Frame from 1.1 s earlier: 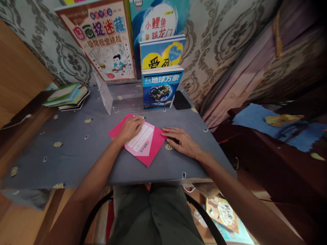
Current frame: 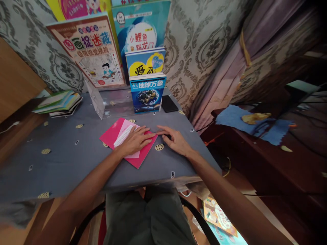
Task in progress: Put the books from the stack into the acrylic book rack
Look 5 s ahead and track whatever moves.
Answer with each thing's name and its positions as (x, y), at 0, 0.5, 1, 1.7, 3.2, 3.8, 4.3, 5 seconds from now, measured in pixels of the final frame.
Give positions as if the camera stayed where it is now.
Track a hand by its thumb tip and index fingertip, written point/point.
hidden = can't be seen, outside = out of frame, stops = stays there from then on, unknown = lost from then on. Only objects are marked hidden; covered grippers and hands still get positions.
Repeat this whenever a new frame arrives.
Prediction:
pink picture book: (129, 142) (129, 141) (128, 141) (121, 139) (125, 143) (124, 141) (120, 142) (118, 142)
left hand: (150, 141)/(155, 135) (151, 145)/(155, 142) (138, 169)/(144, 164) unknown
right hand: (163, 137)/(155, 126) (163, 138)/(154, 134) (159, 138)/(154, 135) (128, 140)/(125, 141) (140, 122)/(137, 118) (145, 125)/(138, 120) (148, 124)/(142, 120) (148, 126)/(143, 129)

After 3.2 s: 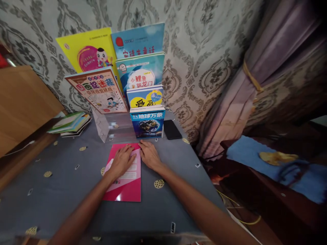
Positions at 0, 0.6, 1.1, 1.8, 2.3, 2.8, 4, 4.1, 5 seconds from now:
pink picture book: (123, 171) (123, 168) (118, 171) (115, 172) (113, 171) (124, 168) stops
left hand: (134, 155)/(135, 149) (137, 155)/(136, 150) (140, 161)/(137, 155) (136, 172)/(139, 163) (119, 162)/(123, 156) (116, 161)/(119, 153) stops
right hand: (140, 149)/(137, 144) (145, 153)/(138, 147) (148, 152)/(142, 147) (147, 154)/(142, 157) (139, 161)/(136, 158) (135, 165)/(132, 161) (110, 198)/(113, 199) (111, 204)/(114, 201) (109, 200)/(113, 199)

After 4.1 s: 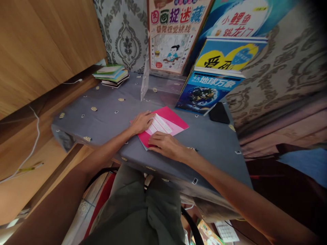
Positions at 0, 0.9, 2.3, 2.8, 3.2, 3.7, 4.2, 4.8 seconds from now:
pink picture book: (160, 127) (160, 126) (156, 132) (156, 133) (156, 132) (156, 132) (160, 131) (166, 137)
left hand: (152, 119)/(155, 114) (152, 120)/(155, 114) (156, 113)/(155, 113) (152, 115)/(152, 115) (152, 115)/(152, 114) (152, 115)/(152, 114) (150, 118)/(148, 118) (151, 126)/(158, 121)
right hand: (148, 146)/(148, 146) (148, 143)/(149, 144) (161, 156)/(162, 144) (171, 159)/(160, 153) (174, 157)/(164, 157) (173, 157)/(164, 156) (186, 150)/(177, 147) (158, 122)/(160, 115)

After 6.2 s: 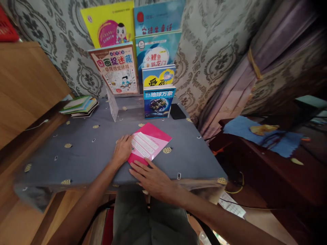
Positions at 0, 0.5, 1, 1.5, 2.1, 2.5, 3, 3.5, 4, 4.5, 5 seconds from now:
pink picture book: (146, 146) (146, 145) (146, 147) (150, 148) (157, 138) (166, 147) (144, 147) (147, 143) stops
left hand: (130, 142)/(135, 136) (130, 142)/(134, 137) (134, 135)/(133, 139) (147, 130)/(145, 132) (152, 121)/(150, 123) (146, 139)/(153, 140) (121, 154)/(128, 154) (146, 151)/(145, 139) (145, 151)/(145, 142) (145, 151)/(145, 140) (139, 134)/(138, 127)
right hand: (138, 184)/(128, 173) (139, 182)/(130, 174) (138, 184)/(131, 178) (138, 184)/(132, 179) (135, 168)/(130, 163) (139, 152)/(138, 146) (155, 143)/(149, 134) (161, 128)/(154, 122) (125, 136)/(123, 131) (149, 130)/(148, 124) (150, 130)/(150, 123)

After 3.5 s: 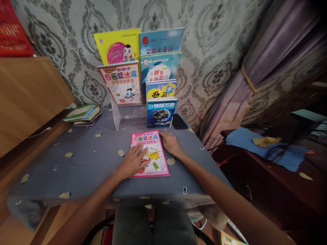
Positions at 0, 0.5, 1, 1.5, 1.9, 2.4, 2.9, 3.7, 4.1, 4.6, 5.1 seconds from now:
left hand: (149, 162)/(148, 149) (148, 162)/(147, 152) (148, 162)/(148, 150) (141, 144)/(141, 136) (142, 144)/(141, 136) (141, 144)/(141, 137) (141, 144)/(141, 136) (141, 144)/(141, 136) (141, 144)/(139, 136) (141, 145)/(137, 136) (134, 135)/(133, 133)
right hand: (164, 138)/(157, 132) (127, 146)/(126, 140) (151, 140)/(150, 133) (153, 140)/(152, 133) (152, 157)/(150, 145) (150, 175)/(147, 160) (132, 200)/(132, 173) (149, 143)/(150, 136) (149, 139)/(153, 131) (150, 163)/(154, 150) (151, 164)/(154, 151)

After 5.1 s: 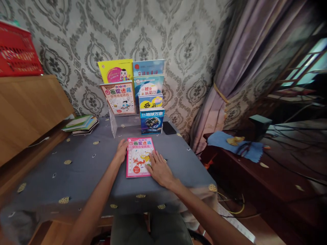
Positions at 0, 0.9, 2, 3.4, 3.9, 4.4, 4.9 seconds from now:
pink picture book: (141, 157) (141, 152) (131, 142) (122, 123) (116, 96) (119, 98) (122, 99)
left hand: (130, 140)/(129, 139) (131, 138)/(130, 139) (121, 147)/(119, 142) (112, 128)/(113, 127) (104, 103)/(104, 101) unknown
right hand: (146, 165)/(149, 154) (147, 143)/(149, 133) (141, 147)/(138, 145) (136, 123)/(134, 125) (134, 95)/(131, 96) (134, 93)/(132, 95) (135, 92)/(133, 86)

